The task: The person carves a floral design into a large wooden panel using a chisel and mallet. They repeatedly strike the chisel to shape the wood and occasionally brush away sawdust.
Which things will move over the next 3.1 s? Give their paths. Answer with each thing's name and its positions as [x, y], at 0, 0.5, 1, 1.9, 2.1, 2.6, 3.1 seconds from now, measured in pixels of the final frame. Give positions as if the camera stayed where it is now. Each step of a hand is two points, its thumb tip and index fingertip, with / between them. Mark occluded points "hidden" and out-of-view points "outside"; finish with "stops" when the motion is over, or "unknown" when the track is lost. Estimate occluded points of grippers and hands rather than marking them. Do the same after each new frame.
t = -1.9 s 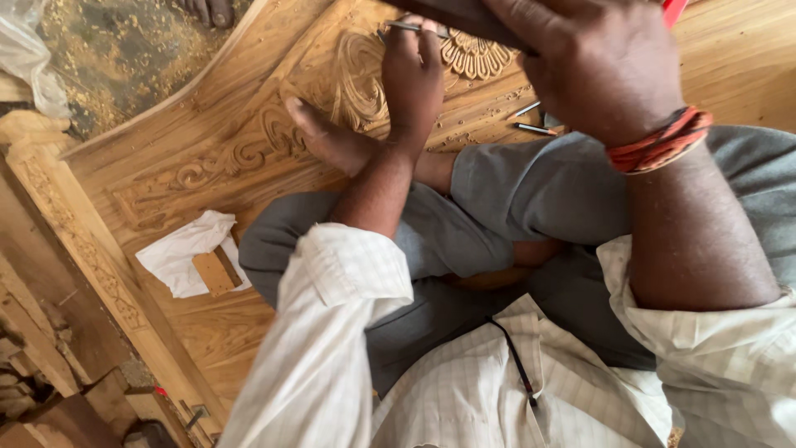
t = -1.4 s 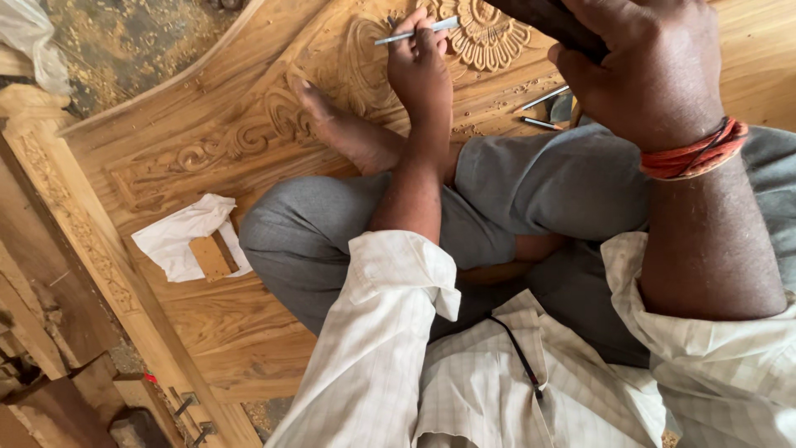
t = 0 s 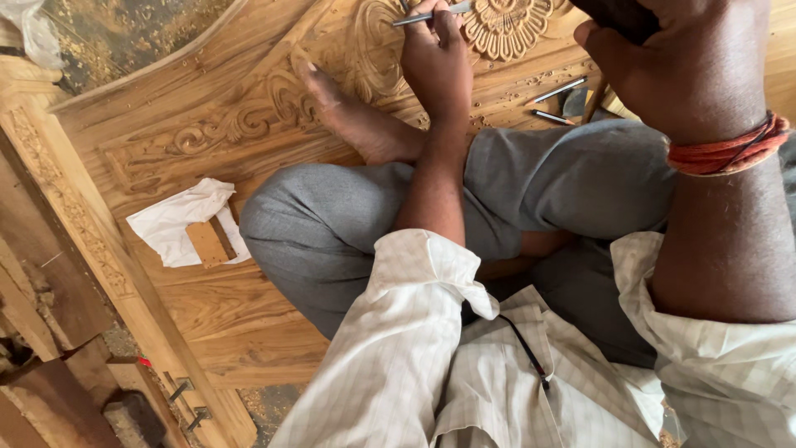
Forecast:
dark wooden mallet stick: [616, 15] [616, 21] [530, 16] hidden hidden [537, 20] hidden
left hand: [445, 11]/[440, 6] [446, 10]/[440, 8] [463, 3]/[452, 20] [473, 3]/[463, 20] [473, 1]/[460, 18] [456, 1]/[447, 17] [453, 17]/[447, 31]
right hand: [596, 42]/[610, 32] [591, 34]/[603, 28] [562, 34]/[556, 15] [555, 36]/[562, 29] [553, 34]/[556, 26] [556, 41]/[560, 25] unknown

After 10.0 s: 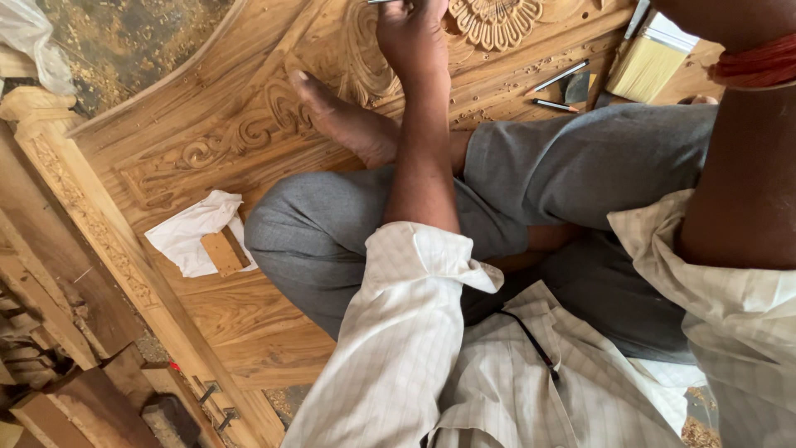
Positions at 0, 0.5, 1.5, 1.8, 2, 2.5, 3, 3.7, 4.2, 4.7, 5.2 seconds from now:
silver steel chisel: [388, 1] outside outside outside outside outside outside outside outside outside outside

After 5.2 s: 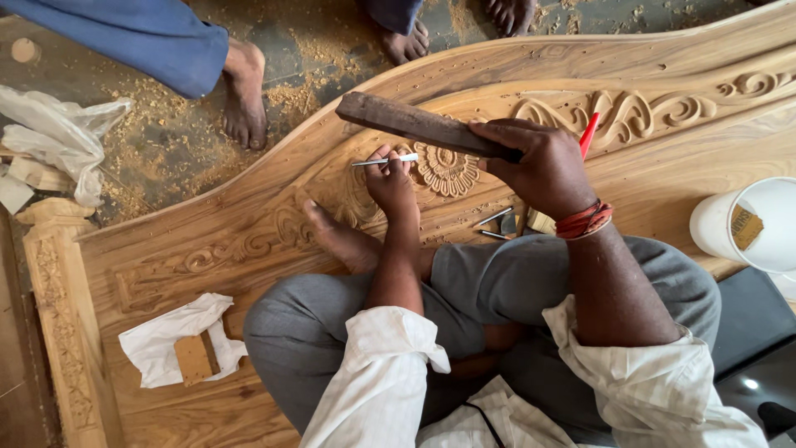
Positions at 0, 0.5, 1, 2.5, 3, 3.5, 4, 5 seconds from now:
dark wooden mallet stick: [433, 128] [427, 126] [424, 129] [493, 126] [535, 129] [542, 160] [538, 155] [543, 127]
silver steel chisel: [384, 161] [398, 161] [395, 158] [362, 176] [369, 224] [394, 393] stops
left hand: [393, 152]/[387, 145] [408, 155]/[406, 151] [404, 148]/[401, 144] [368, 183]/[356, 180] [462, 223]/[442, 186] unknown
right hand: [482, 165]/[474, 123] [478, 163]/[469, 116] [474, 165]/[466, 120] [541, 168]/[540, 121] [557, 158]/[565, 125] [549, 193]/[567, 180] [549, 186]/[569, 174] [548, 161]/[567, 145]

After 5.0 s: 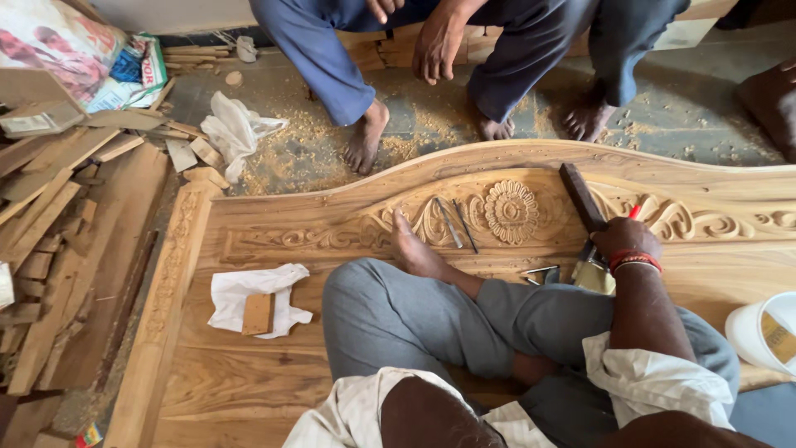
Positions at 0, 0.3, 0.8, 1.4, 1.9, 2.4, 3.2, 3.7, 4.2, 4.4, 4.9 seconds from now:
dark wooden mallet stick: [586, 207] [602, 215] [609, 210] [615, 206] [614, 223] [595, 192] [586, 190] [589, 190] stops
thin dark chisel: [465, 227] [465, 227] [465, 227] [465, 227] [465, 227] [465, 227] [465, 227] [486, 200] [489, 210] [479, 212] [472, 211]
left hand: [733, 404]/[713, 324] [764, 388]/[746, 311] [586, 358]/[575, 334] [561, 359]/[560, 352] [558, 360]/[556, 355] [470, 242]/[469, 245] [482, 236]/[473, 246] [489, 214]/[485, 219] [490, 225]/[492, 223] [487, 224]/[485, 221] [476, 224]/[476, 223]
right hand: [587, 230]/[605, 226] [605, 238]/[618, 237] [613, 243]/[621, 226] [591, 233]/[602, 214] [735, 201]/[664, 174] [600, 211]/[612, 199] [580, 208]/[595, 193] [583, 212]/[598, 197] [582, 214]/[597, 199] [582, 214]/[597, 200] [590, 220]/[590, 211]

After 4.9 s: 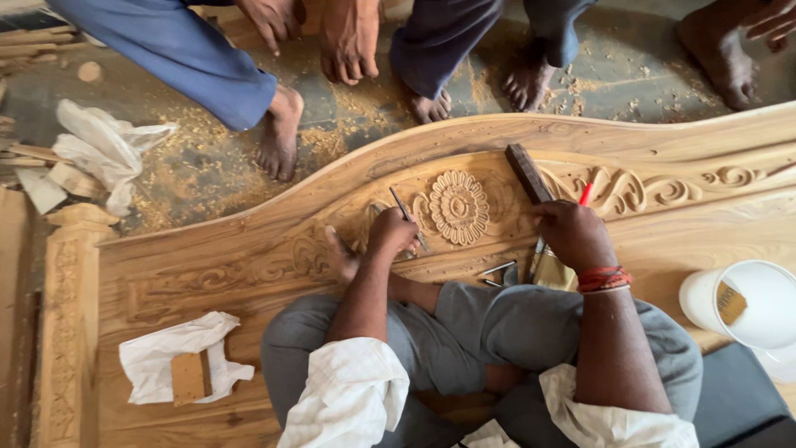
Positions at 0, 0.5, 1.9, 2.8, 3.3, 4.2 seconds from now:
dark wooden mallet stick: [535, 187] [552, 210] stops
thin dark chisel: [408, 218] [412, 229] [419, 235] stops
left hand: [414, 227]/[414, 226] [416, 237]/[413, 242] [370, 161]/[379, 153] [389, 165]/[396, 159] stops
right hand: [535, 219]/[534, 207] [518, 267]/[518, 254] [462, 189]/[458, 193] [457, 200]/[463, 204] [454, 198]/[464, 203] [455, 210]/[466, 209]

